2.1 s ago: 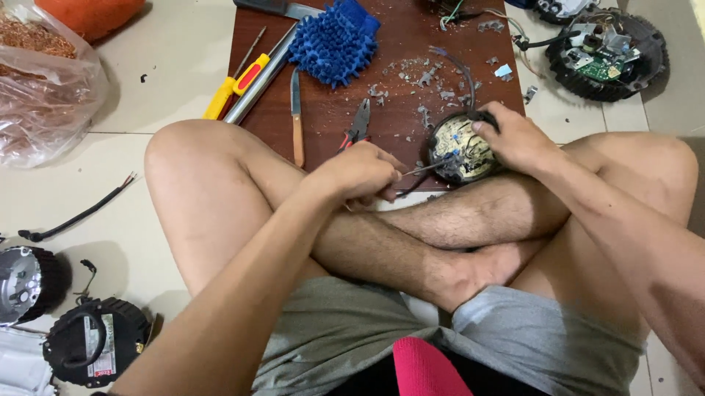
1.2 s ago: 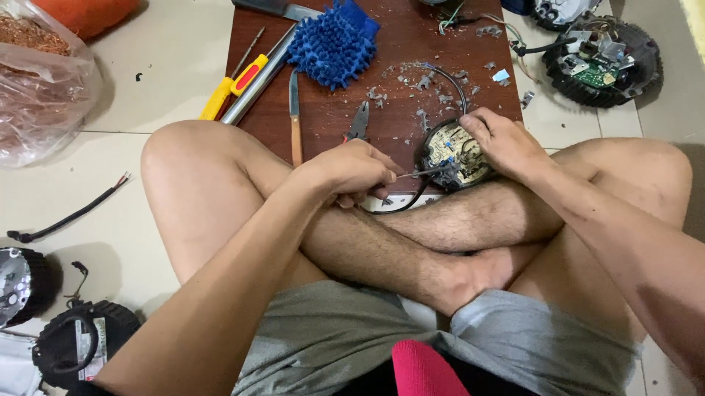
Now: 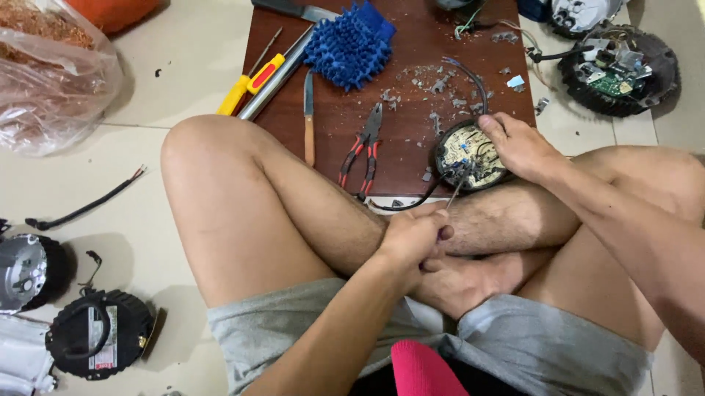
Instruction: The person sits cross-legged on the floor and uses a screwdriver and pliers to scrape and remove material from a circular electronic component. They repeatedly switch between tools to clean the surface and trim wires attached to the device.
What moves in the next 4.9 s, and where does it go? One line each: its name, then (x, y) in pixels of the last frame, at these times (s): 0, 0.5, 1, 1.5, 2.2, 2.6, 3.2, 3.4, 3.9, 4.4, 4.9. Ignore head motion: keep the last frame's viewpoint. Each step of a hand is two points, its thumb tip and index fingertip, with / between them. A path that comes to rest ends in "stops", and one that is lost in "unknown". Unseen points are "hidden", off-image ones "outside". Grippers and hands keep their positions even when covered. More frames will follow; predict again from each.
round black electronic housing with cream potting and wires: (471, 156) (472, 153) (474, 154) (477, 153) (472, 151) (474, 150) (473, 150) (476, 148) (470, 152) (478, 144) (478, 146)
blue-handled screwdriver: (451, 202) (459, 183) (497, 168) (483, 174) (468, 182) (458, 194) (491, 164) (470, 152) (440, 147) (422, 116) (426, 111)
pliers with red and black handles: (365, 146) (365, 146) (365, 146) (365, 146) (365, 146) (365, 146) (365, 146) (365, 146) (365, 146) (365, 146) (400, 128)
left hand: (440, 210)/(444, 205) (414, 201)/(428, 193) (425, 192)/(429, 195) (460, 207)/(459, 209) (431, 199)/(438, 195) (432, 213)/(437, 196) (457, 177)/(462, 167) (426, 172)/(430, 160) (411, 169)/(405, 156) (385, 162)/(358, 137) (378, 146)/(350, 133)
right hand: (484, 116)/(488, 124) (488, 112)/(491, 121) (487, 110)/(489, 123) (487, 109)/(493, 122) (488, 111)/(494, 119) (490, 109)/(500, 118) (486, 112)/(498, 123) (498, 107)/(511, 119) (477, 163)/(484, 113) (479, 141)/(500, 117) (499, 122)/(498, 118)

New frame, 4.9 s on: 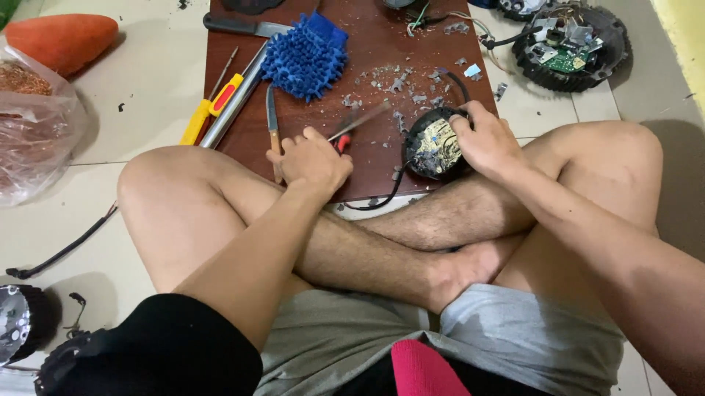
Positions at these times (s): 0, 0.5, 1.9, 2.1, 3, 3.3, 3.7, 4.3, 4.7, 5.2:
round black electronic housing with cream potting and wires: (438, 144) (440, 144) (439, 144) (439, 132) (447, 131) (450, 135) (448, 131) (452, 133) (446, 139) (444, 141)
blue-handled screwdriver: (344, 130) (319, 116) (319, 116) (319, 116) (319, 116) (319, 116) (319, 116) (315, 134) (367, 204) (373, 205)
pliers with red and black handles: (342, 142) (330, 120) (418, 189) (414, 176) (390, 154) (341, 143) (337, 145) (329, 156) stops
left hand: (341, 155)/(313, 144) (320, 148)/(320, 132) (418, 185)/(418, 199) (426, 172)/(434, 181) (386, 177)/(384, 170) (339, 164)/(330, 158) (342, 167)/(319, 152) (309, 153)/(301, 154) (386, 203)/(387, 191) (392, 204)/(397, 207)
right hand: (454, 119)/(455, 114) (459, 117)/(460, 112) (456, 116)/(453, 115) (466, 107)/(466, 109) (467, 121)/(464, 113) (586, 28)/(576, 37) (470, 128)/(486, 114) (468, 106)/(468, 99) (454, 104)/(450, 103) (452, 105)/(451, 106)

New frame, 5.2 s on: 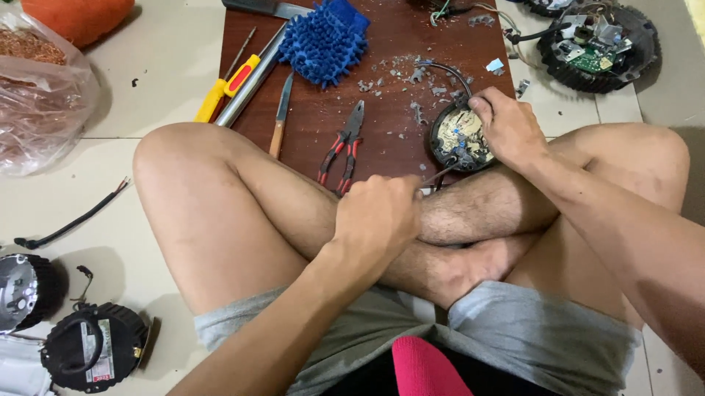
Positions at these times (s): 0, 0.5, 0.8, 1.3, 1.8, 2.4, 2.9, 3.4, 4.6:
round black electronic housing with cream potting and wires: (465, 136) (467, 136) (473, 136) (481, 134) (481, 115) (483, 113) (469, 137) (474, 140) (479, 140)
blue-handled screwdriver: (426, 183) (423, 185) (422, 187) (456, 181) (450, 168) (443, 153) (416, 172) (407, 176) (412, 183)
left hand: (410, 196)/(414, 200) (463, 193)/(448, 193) (413, 186)/(422, 191) (460, 215)/(457, 220) (507, 173)/(498, 179) (438, 167)/(438, 169) (403, 204)/(411, 183) (402, 180)/(410, 180) (409, 199)/(414, 182)
right hand: (474, 100)/(473, 102) (475, 101)/(478, 108) (479, 98)/(484, 104) (489, 98)/(493, 101) (501, 84)/(509, 85) (513, 87)/(521, 89) (480, 110)/(521, 106) (479, 135)/(494, 128) (485, 117)/(513, 108)

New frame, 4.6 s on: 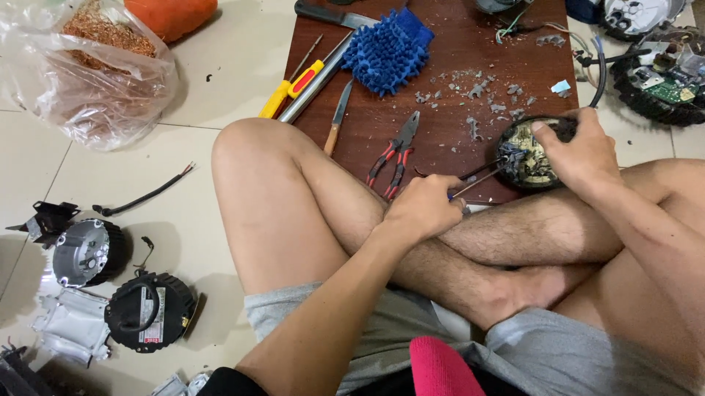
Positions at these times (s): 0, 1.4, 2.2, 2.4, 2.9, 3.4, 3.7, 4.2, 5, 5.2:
round black electronic housing with cream potting and wires: (533, 153) (527, 156) (510, 158) (515, 154) (513, 151) (501, 162) (500, 160) (558, 55) (569, 111) (550, 111)
blue-handled screwdriver: (464, 189) (465, 195) (479, 183) (482, 180) (480, 163) (469, 187) (470, 178) (428, 153) (410, 144) (408, 144)
left hand: (454, 206)/(459, 189) (459, 215)/(464, 191) (465, 202)/(470, 203) (475, 213)/(474, 202) (454, 182)/(461, 188) (462, 222)/(462, 190) (466, 207)/(465, 190) (423, 165)/(426, 154) (414, 158)/(411, 144) (412, 154)/(408, 142)
right hand: (540, 130)/(571, 123) (529, 137)/(556, 127) (515, 112)/(524, 130) (525, 109)/(541, 118) (532, 109)/(542, 126) (511, 119)/(525, 133) (513, 116)/(526, 128) (565, 68)/(598, 17) (580, 109)/(605, 109) (554, 99)/(569, 72)

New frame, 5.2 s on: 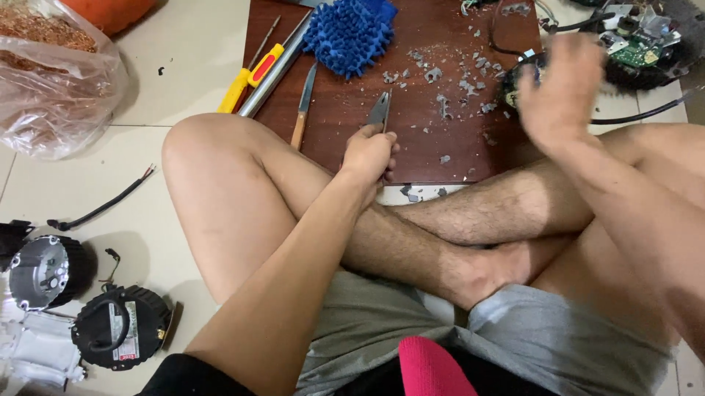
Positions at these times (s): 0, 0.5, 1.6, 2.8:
round black electronic housing with cream potting and wires: (527, 84) (548, 77) stops
blue-handled screwdriver: (384, 128) (399, 128) (341, 87) (341, 87)
left hand: (387, 138)/(384, 125) (402, 138)/(393, 133) (417, 185)/(402, 190) (373, 142)/(357, 122)
right hand: (530, 70)/(544, 41) (475, 107)/(472, 99) (433, 182)/(441, 187) (451, 118)/(456, 111)

